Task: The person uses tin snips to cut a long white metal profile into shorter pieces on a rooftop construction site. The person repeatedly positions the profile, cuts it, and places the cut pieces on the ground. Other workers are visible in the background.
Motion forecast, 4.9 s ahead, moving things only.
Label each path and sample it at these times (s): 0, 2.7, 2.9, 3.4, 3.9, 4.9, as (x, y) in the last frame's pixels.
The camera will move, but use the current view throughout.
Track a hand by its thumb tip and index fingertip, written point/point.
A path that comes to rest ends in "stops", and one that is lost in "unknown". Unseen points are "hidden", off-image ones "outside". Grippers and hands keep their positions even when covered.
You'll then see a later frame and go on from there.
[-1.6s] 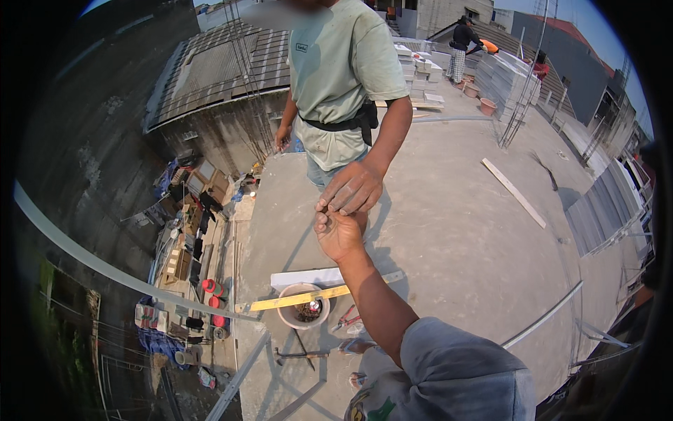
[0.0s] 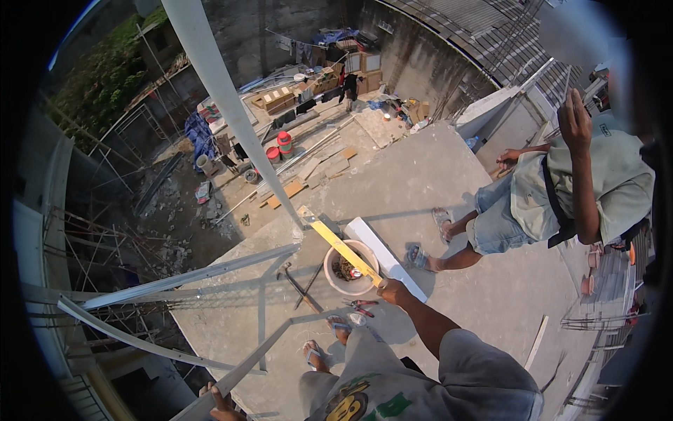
long silver-white metal profile: (240, 370) (250, 375) (246, 383) outside outside outside
left hand: (213, 390)/(207, 385) (229, 398)/(218, 392) (231, 398)/(222, 393) outside outside outside
right hand: (376, 293)/(381, 291) (386, 291)/(389, 288) (390, 323)/(392, 325) (379, 298)/(382, 295) (370, 390)/(352, 370) (405, 412)/(390, 404)

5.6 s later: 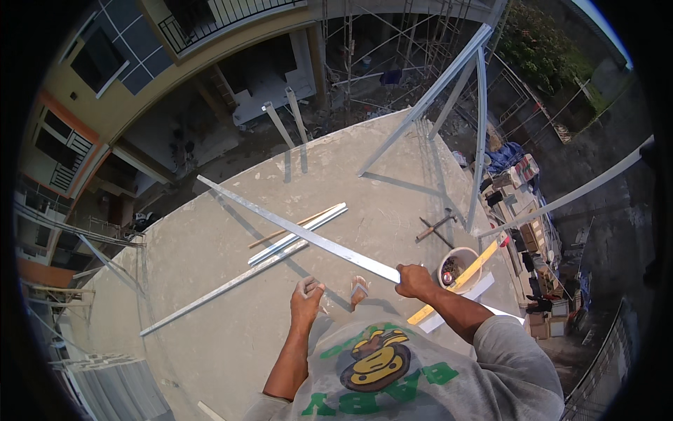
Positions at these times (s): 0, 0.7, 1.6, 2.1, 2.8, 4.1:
long silver-white metal profile: (342, 252) (310, 325) (226, 346) (222, 346) (253, 343) (323, 275)
left hand: (323, 285)/(312, 278) (284, 345)/(278, 339) (300, 410)/(306, 409) (337, 408)/(345, 410) (311, 408)/(315, 408) (323, 315)/(319, 322)
right hand: (402, 285)/(402, 275) (377, 345)/(375, 332) (270, 333)/(264, 321) (264, 305)/(257, 297) (289, 313)/(292, 304) (416, 279)/(426, 283)

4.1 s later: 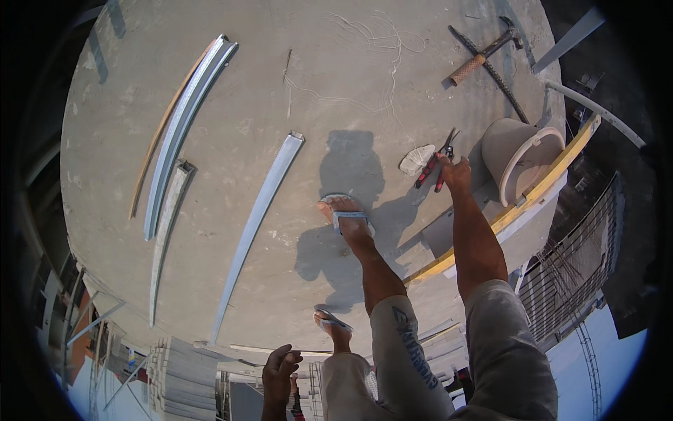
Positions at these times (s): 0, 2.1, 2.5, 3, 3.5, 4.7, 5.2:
long silver-white metal profile: (250, 226) outside hidden hidden hidden hidden hidden

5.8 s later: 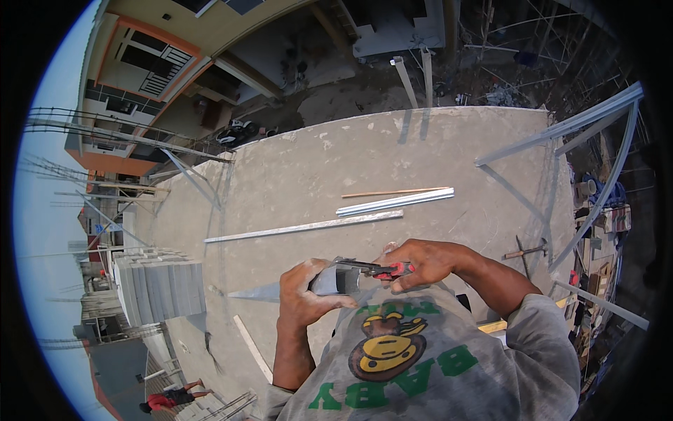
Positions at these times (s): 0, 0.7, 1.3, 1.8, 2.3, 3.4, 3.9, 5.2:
long silver-white metal profile: (269, 292) (264, 297) (256, 292) (294, 275) (296, 274) (306, 246) (307, 242) (265, 261)
red-handled tin snips: (381, 270) (376, 281) (367, 275) (414, 235) (431, 236) (420, 238) (411, 241) (396, 226)
left hand: (359, 307)/(333, 273) (355, 327)/(326, 288) (352, 317)/(317, 274) (374, 267)/(360, 237) (380, 259)/(369, 232) (348, 211)/(360, 220) (339, 194)/(351, 213) (360, 216)/(348, 184)
right hand: (397, 292)/(373, 275) (406, 296)/(377, 302) (399, 287)/(364, 297) (414, 255)/(411, 246) (423, 257)/(423, 247) (409, 269)/(421, 236) (406, 268)/(414, 230) (405, 261)/(398, 228)

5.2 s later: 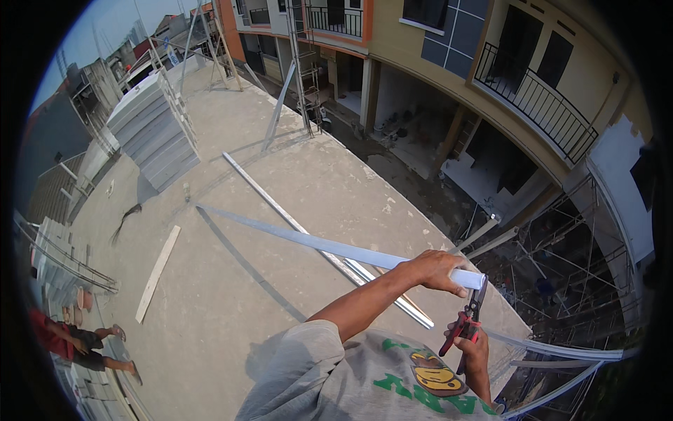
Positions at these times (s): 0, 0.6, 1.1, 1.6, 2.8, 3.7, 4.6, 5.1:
long silver-white metal profile: (342, 249) (366, 253) (382, 262) (377, 258) (378, 260) (391, 243) (390, 268) (392, 270)
red-handled tin snips: (467, 318) (460, 326) (458, 336) (455, 315) (451, 319) (455, 334) (446, 319) (442, 322)
left hand: (461, 296)/(459, 270) (450, 291)/(449, 270) (444, 292)/(446, 271) (438, 285)/(445, 262) (443, 293)/(445, 272) (453, 272)/(451, 254) (437, 296)/(448, 276) (428, 297)/(441, 276)
right hand: (459, 341)/(459, 320) (447, 342)/(451, 329) (459, 359)/(441, 334) (460, 343)/(432, 317) (442, 331)/(434, 321) (440, 341)/(445, 337) (437, 335)/(440, 329) (441, 341)/(426, 331)

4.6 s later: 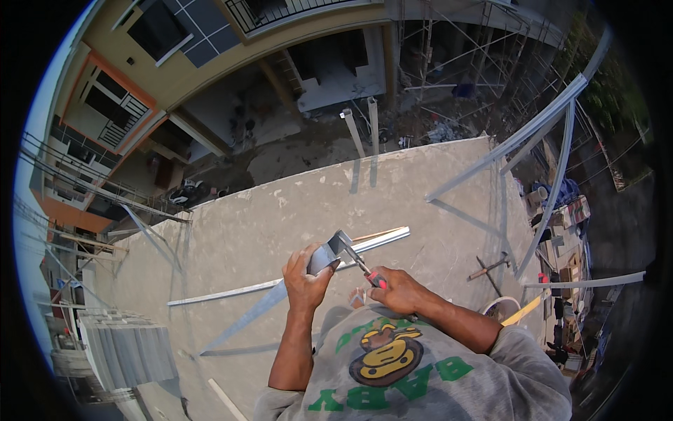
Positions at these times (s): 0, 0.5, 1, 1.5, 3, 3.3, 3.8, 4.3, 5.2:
long silver-white metal profile: (268, 301) (262, 310) (229, 345) (235, 320) (238, 312) (242, 314) (249, 313) (264, 314) (267, 296)
red-handled tin snips: (366, 269) (358, 283) (335, 324) (378, 283) (352, 252) (359, 249) (371, 259) (369, 258) (356, 287)
left hand: (333, 266)/(319, 246) (322, 281)/(306, 261) (289, 326)/(267, 312) (300, 284)/(278, 263) (316, 257)/(316, 252) (318, 259)/(314, 251) (320, 266)/(316, 256) (348, 280)/(330, 262) (348, 260)/(329, 241)
right hand: (370, 292)/(373, 279) (372, 302)/(357, 301) (366, 324)/(340, 353) (383, 302)/(371, 298) (351, 285)/(361, 264) (359, 286)/(364, 266) (376, 284)/(382, 272) (379, 287)/(382, 270) (365, 308)/(369, 295)

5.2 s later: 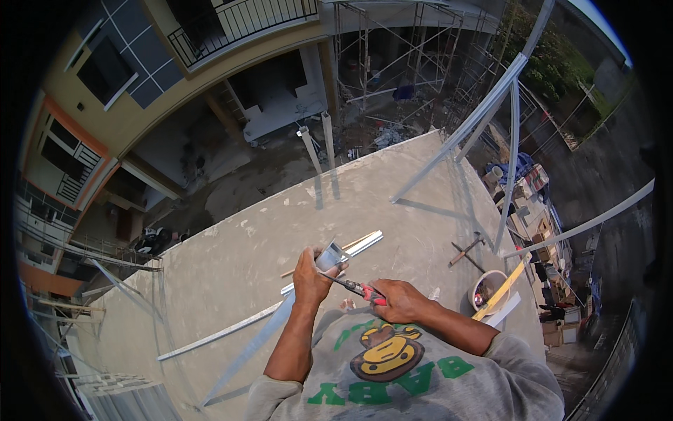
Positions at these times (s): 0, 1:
red-handled tin snips: (360, 289) (389, 246)
right hand: (375, 306)/(375, 293) (387, 278)/(389, 242)

